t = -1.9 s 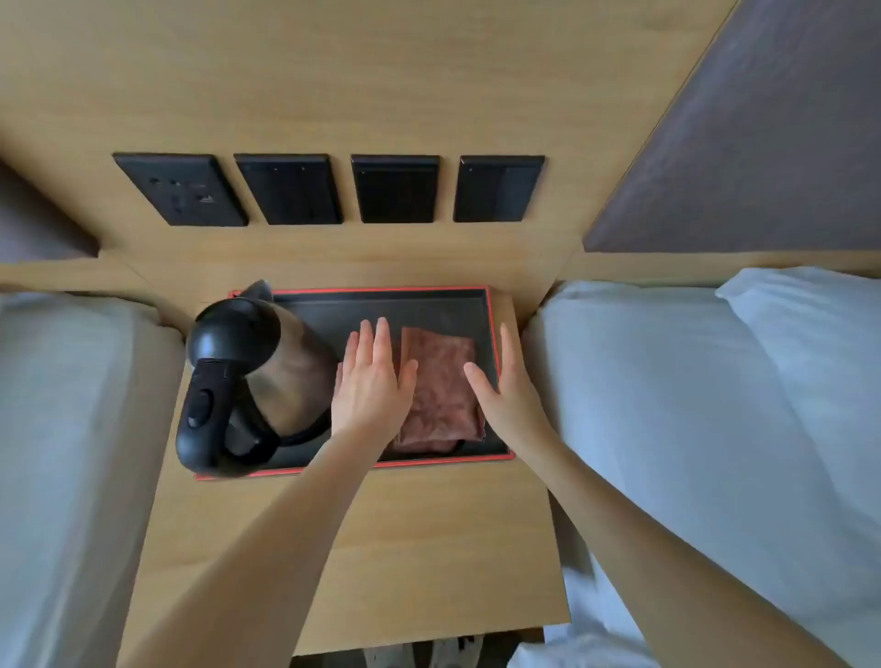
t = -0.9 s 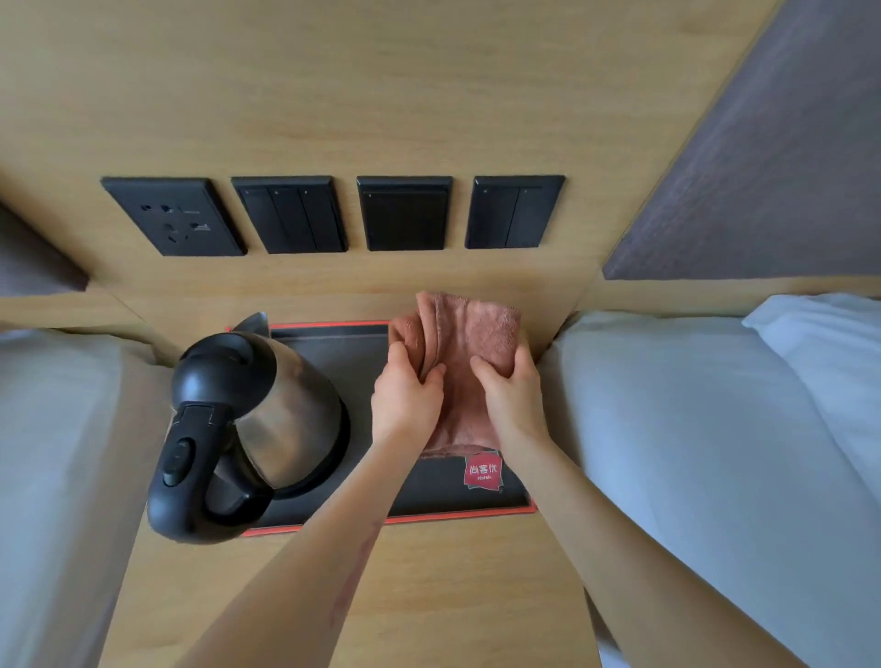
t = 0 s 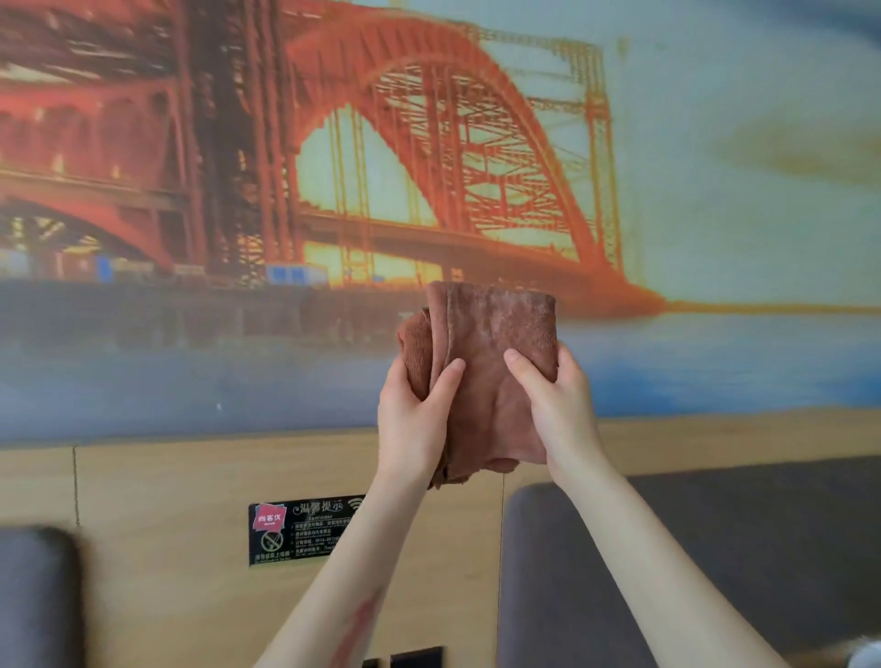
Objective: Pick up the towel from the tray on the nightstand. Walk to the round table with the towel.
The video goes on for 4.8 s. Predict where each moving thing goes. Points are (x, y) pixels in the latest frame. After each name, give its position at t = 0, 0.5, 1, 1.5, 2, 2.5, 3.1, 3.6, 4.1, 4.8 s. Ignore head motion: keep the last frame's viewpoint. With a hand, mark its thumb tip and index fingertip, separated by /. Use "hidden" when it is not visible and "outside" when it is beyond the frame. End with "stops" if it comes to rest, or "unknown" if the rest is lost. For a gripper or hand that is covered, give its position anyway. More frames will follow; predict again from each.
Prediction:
brown towel: (483, 379) (599, 446) outside hidden hidden hidden hidden hidden hidden hidden
left hand: (457, 359)/(448, 352) (565, 414)/(555, 402) outside unknown
right hand: (503, 349)/(510, 343) (640, 406)/(639, 394) outside unknown

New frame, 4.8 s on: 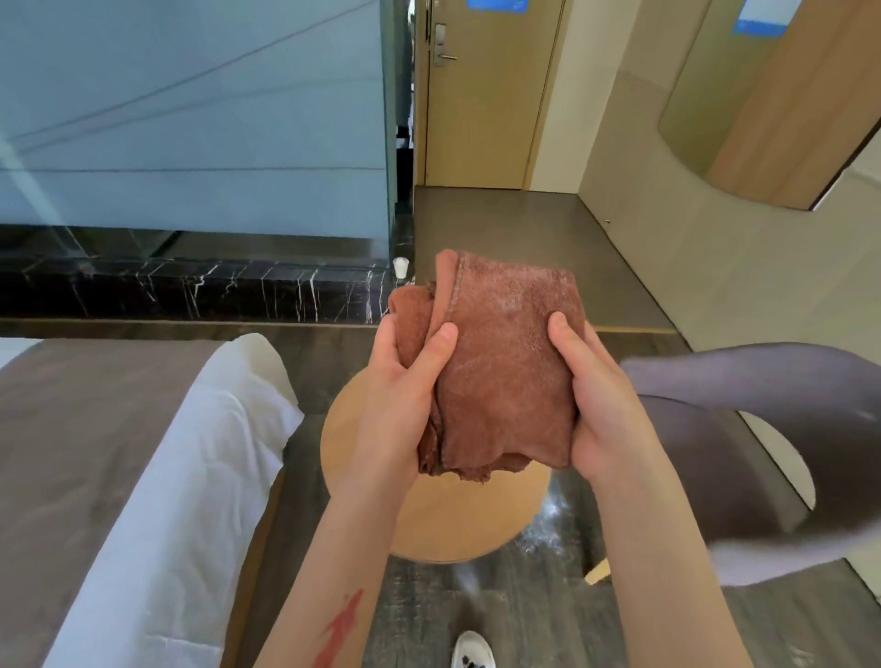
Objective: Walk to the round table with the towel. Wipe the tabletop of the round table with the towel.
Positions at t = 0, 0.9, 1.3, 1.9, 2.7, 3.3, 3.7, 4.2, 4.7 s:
brown towel: (493, 364) (482, 304) (468, 366) (468, 446) (495, 439) (479, 445) (531, 452) (567, 426) (494, 407)
left hand: (453, 325)/(445, 305) (465, 283)/(455, 271) (455, 356)/(451, 348) (456, 438)/(451, 435) (456, 443)/(452, 434) (458, 457)/(450, 441) (457, 451)/(453, 435) (457, 452)/(452, 436) (475, 435)/(467, 418)
right hand: (550, 308)/(538, 291) (499, 284)/(492, 290) (481, 359)/(482, 355) (479, 441)/(477, 440) (496, 440)/(506, 427) (493, 480)/(472, 458) (539, 483)/(527, 464) (568, 437)/(575, 421) (504, 429)/(490, 412)

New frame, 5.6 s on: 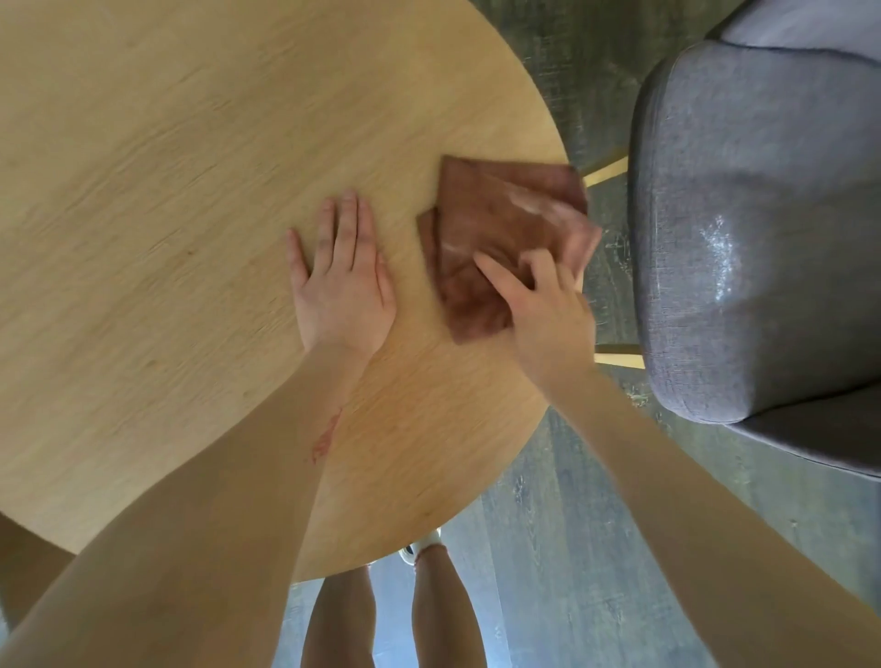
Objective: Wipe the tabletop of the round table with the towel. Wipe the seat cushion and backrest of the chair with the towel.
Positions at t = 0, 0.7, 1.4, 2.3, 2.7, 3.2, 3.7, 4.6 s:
brown towel: (507, 238) (475, 317) (517, 328) (667, 406) outside outside outside outside
left hand: (377, 255)/(355, 198) (371, 257)/(357, 202) (361, 276)/(350, 219) (633, 388)/(615, 321) outside/(864, 292) outside outside (796, 336)/(701, 346)
right hand: (516, 308)/(482, 248) (472, 397)/(440, 340) (533, 357)/(533, 332) (765, 381)/(706, 403) outside outside outside outside

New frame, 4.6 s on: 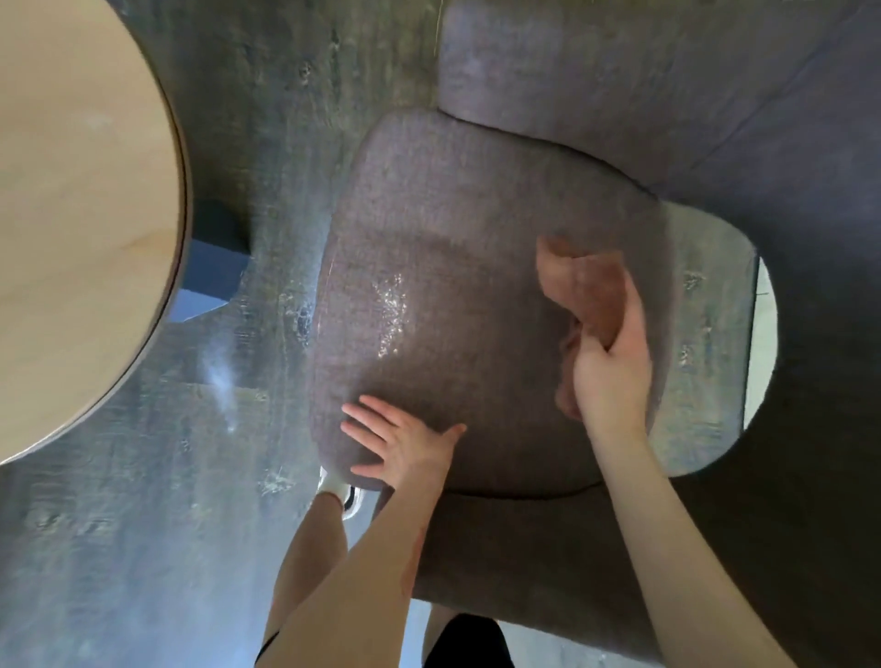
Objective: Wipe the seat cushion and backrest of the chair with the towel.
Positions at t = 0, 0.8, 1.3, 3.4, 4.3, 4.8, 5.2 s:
brown towel: (584, 303) (510, 314) (288, 299) (392, 202) (357, 268) (471, 251) (229, 298)
left hand: (464, 420)/(355, 400) (461, 410)/(341, 396) (376, 399)/(339, 385) (447, 416)/(349, 390) (452, 413)/(351, 391) (449, 410)/(342, 389) unknown
right hand: (587, 322)/(625, 262) (450, 315)/(478, 288) (291, 282)/(281, 275) (416, 200)/(422, 189) (402, 237)/(382, 239) (405, 278)/(414, 256) (265, 279)/(267, 271)

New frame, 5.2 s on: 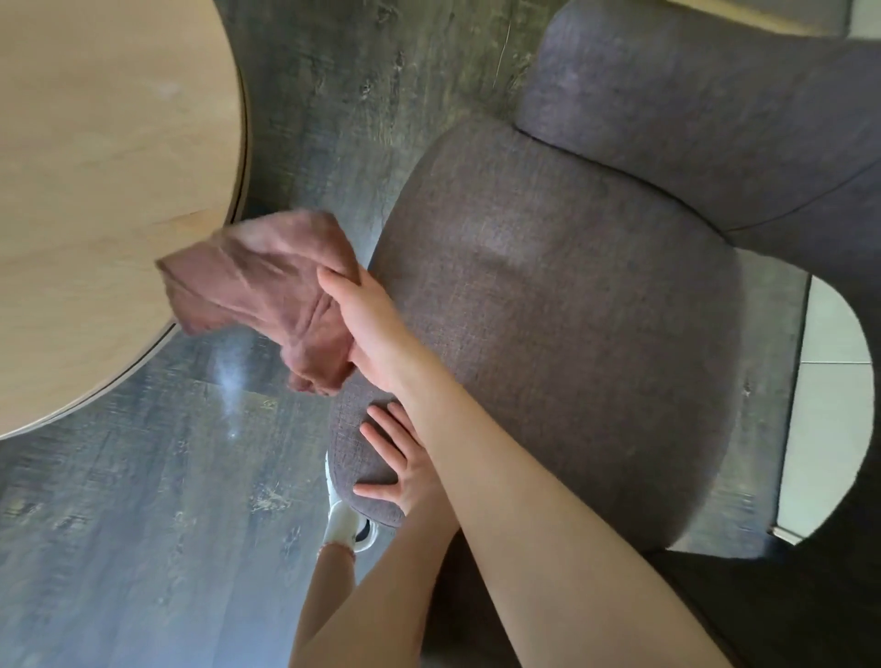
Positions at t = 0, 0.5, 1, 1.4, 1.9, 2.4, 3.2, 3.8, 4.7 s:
brown towel: (273, 289) (550, 275) (609, 289) (880, 342) outside outside outside outside outside
right hand: (316, 273)/(316, 266) (607, 260)/(537, 244) (721, 276)/(669, 266) outside outside outside outside outside outside

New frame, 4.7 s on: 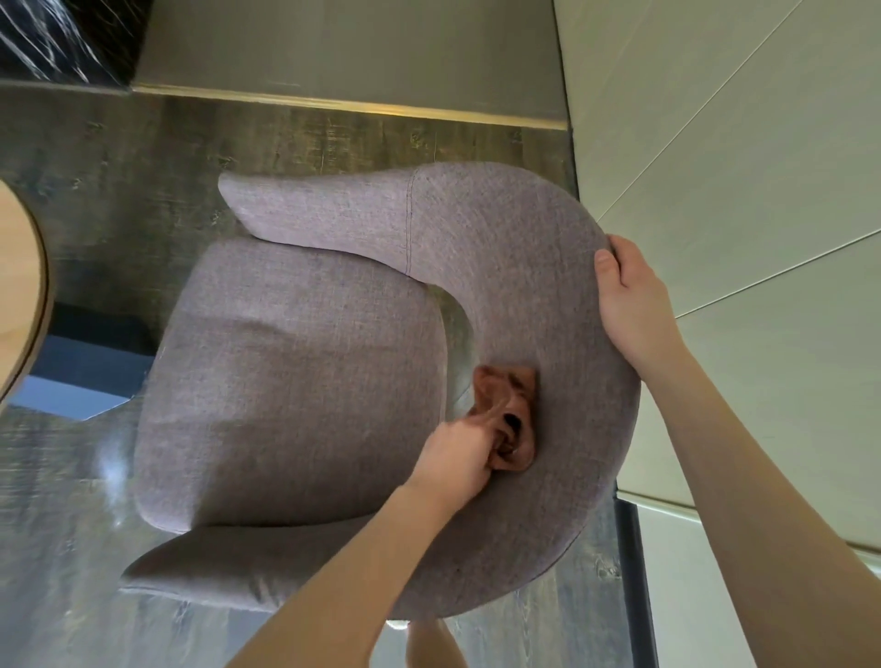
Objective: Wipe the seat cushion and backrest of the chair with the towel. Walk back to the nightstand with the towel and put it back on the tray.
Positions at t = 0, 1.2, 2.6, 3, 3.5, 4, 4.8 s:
brown towel: (504, 413) (512, 301) (445, 335) (497, 307) (487, 268) hidden hidden
left hand: (475, 446)/(493, 419) (501, 347)/(501, 327) (435, 351)/(447, 334) (474, 314)/(496, 318) (474, 294)/(486, 276) unknown
right hand: (601, 245)/(597, 231) (603, 246)/(601, 231) (604, 247)/(601, 233) (586, 211)/(540, 227) (538, 199)/(536, 178) unknown

